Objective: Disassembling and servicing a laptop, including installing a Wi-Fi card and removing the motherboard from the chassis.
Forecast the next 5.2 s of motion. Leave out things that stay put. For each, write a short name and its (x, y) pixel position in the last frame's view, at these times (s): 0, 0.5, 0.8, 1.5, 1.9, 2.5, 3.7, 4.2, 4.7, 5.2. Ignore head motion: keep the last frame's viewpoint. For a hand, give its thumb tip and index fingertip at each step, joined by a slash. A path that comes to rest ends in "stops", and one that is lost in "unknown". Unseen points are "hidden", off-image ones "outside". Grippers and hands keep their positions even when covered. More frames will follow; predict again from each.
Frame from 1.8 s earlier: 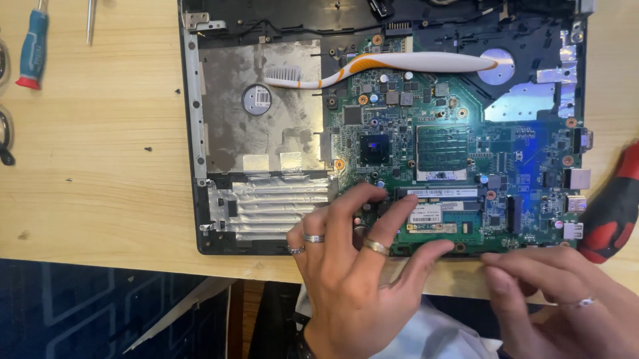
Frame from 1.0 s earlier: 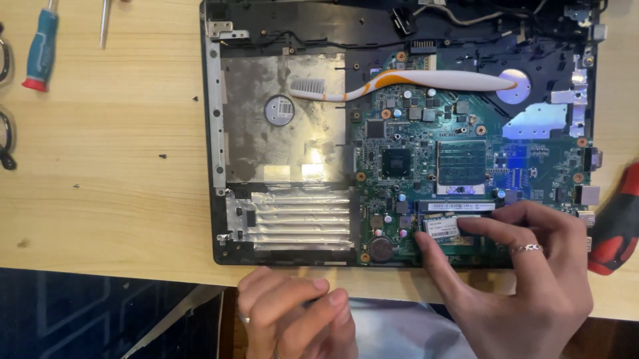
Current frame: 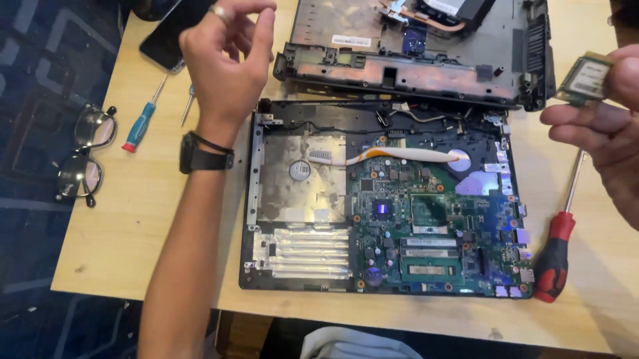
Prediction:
small Wi-Fi card with white label: (585, 80) (478, 73) (477, 85) (528, 55) (514, 77) (469, 123) (428, 135) (414, 126) (362, 101) (380, 125)
white and orange toothbrush: (384, 153) (384, 153) (383, 152) (209, 157) stops
left hand: (269, 10)/(275, 14) (349, 174)/(345, 152) (339, 164)/(332, 162) (178, 196)/(181, 196) (189, 195)/(190, 190) (456, 134)/(456, 115) (416, 143)/(417, 135) (402, 148)/(410, 118) (352, 112)/(358, 89) (370, 129)/(388, 115)
right hand: (629, 79)/(606, 54) (504, 70)/(501, 75) (505, 84)/(501, 86) (544, 73)/(533, 72) (533, 76)/(517, 94) (483, 119)/(472, 124) (425, 162)/(433, 122) (429, 160)/(446, 113) (499, 100)/(502, 96) (464, 124)/(466, 121)

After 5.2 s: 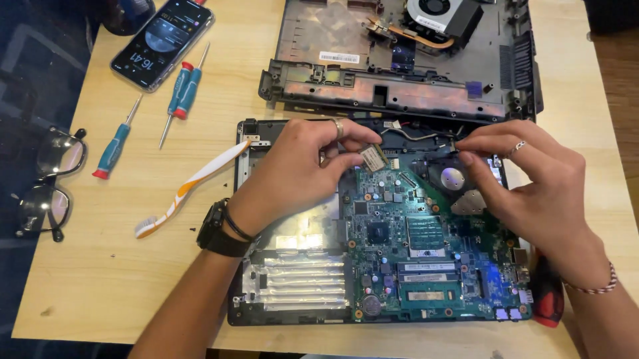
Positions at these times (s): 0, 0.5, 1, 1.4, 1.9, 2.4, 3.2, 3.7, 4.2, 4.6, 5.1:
small Wi-Fi card with white label: (373, 159) (397, 181) (403, 182) (410, 185) (408, 186) (406, 186) (421, 171) (463, 160) (481, 147) (464, 159) (442, 188)
left hand: (361, 159)/(381, 144) (390, 186)/(397, 170) (397, 183)/(402, 174) (406, 189)/(405, 183) (391, 184)/(404, 179) (396, 188)/(400, 182) (421, 184)/(406, 159) (340, 111)/(332, 112) (342, 124)/(335, 124) (349, 141)/(347, 140) (348, 144)/(341, 144)
right hand: (460, 154)/(462, 150) (423, 198)/(425, 178) (444, 176)/(446, 169) (451, 173)/(452, 166) (454, 170)/(456, 166) (450, 173)/(452, 169) (434, 188)/(432, 188) (468, 159)/(468, 145) (492, 144)/(481, 123) (477, 155)/(469, 132) (454, 184)/(453, 168)

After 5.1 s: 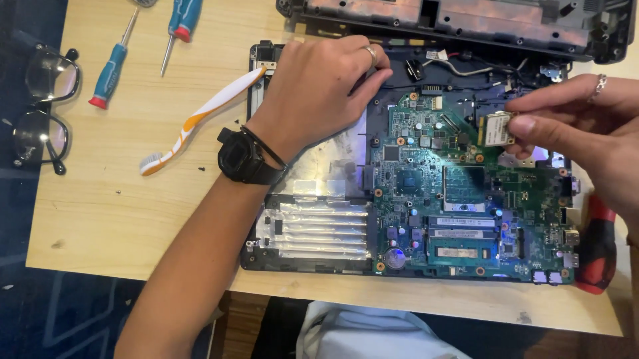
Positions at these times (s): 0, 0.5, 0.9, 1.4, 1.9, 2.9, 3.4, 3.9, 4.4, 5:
small Wi-Fi card with white label: (496, 130) (432, 171) (461, 152) (471, 184) (474, 200) (489, 158) (539, 152) (490, 163) (422, 151) (407, 241)
right hand: (513, 125)/(514, 105) (438, 164)/(431, 152) (465, 144)/(463, 134) (479, 173)/(467, 167) (480, 192)/(461, 185) (494, 145)/(472, 139) (548, 136)/(528, 130) (503, 154)/(495, 144) (431, 142)/(420, 135) (411, 236)/(393, 233)

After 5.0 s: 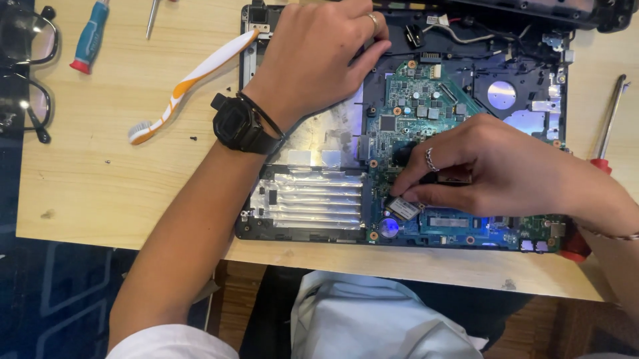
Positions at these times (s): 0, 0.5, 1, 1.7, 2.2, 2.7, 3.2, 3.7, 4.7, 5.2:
small Wi-Fi card with white label: (403, 208) (426, 185) (441, 146) (470, 113) (522, 132) (543, 196) (536, 213) (540, 213) (534, 213) (533, 213)
right hand: (408, 203)/(390, 200) (430, 176)/(413, 174) (453, 134)/(435, 128) (479, 97)/(467, 92) (532, 112)/(520, 110) (564, 190)/(545, 177) (553, 208)/(547, 198) (533, 242)/(550, 193) (532, 236)/(540, 195) (531, 226)/(539, 195)

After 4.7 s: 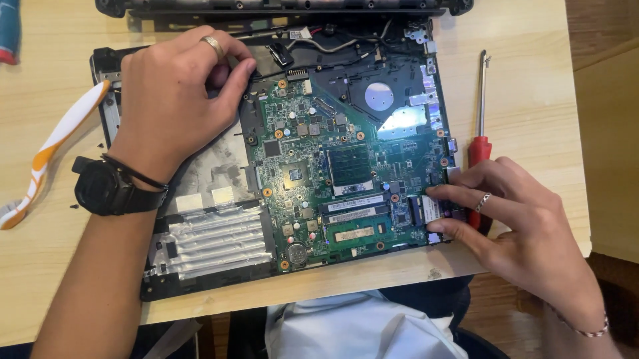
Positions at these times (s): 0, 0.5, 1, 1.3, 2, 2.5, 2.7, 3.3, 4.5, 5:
small Wi-Fi card with white label: (430, 208) (429, 208) (430, 208) (433, 208) (446, 204) (439, 212) (440, 209) (435, 208) (441, 206) (433, 208)
left hand: (247, 58)/(244, 66) (253, 55)/(240, 67) (253, 52)/(243, 59) (248, 65)/(248, 62) (410, 268)/(397, 197) (410, 253)/(401, 196) (411, 250)/(402, 194) (410, 251)/(396, 193) (408, 247)/(396, 196) (408, 245)/(394, 196)
right hand: (433, 231)/(432, 190) (432, 221)/(431, 190) (431, 227)/(432, 189) (447, 237)/(442, 182) (455, 228)/(459, 186) (453, 236)/(451, 197) (452, 229)/(449, 192) (448, 231)/(443, 189) (454, 220)/(452, 187) (444, 228)/(442, 192)

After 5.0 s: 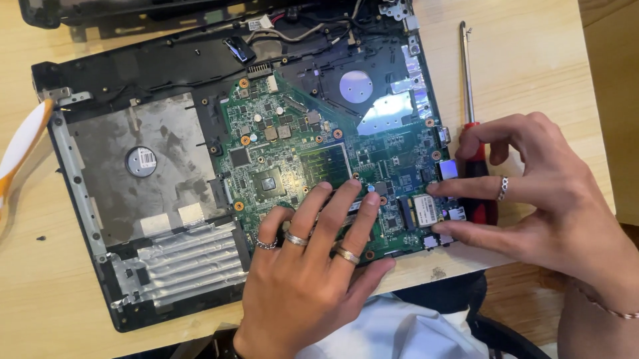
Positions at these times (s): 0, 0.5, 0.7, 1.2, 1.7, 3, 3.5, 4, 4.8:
left hand: (396, 255)/(375, 201) (396, 253)/(376, 197) (397, 252)/(377, 198) (400, 257)/(377, 199) (399, 257)/(378, 200) (406, 254)/(381, 199) (430, 258)/(430, 222) (431, 237)/(431, 217) (417, 247)/(436, 219)
right hand: (437, 231)/(433, 191) (442, 233)/(431, 186) (441, 235)/(433, 187) (449, 234)/(437, 179) (454, 229)/(439, 190) (457, 218)/(438, 186) (453, 223)/(443, 180) (455, 226)/(455, 180) (497, 223)/(494, 194)

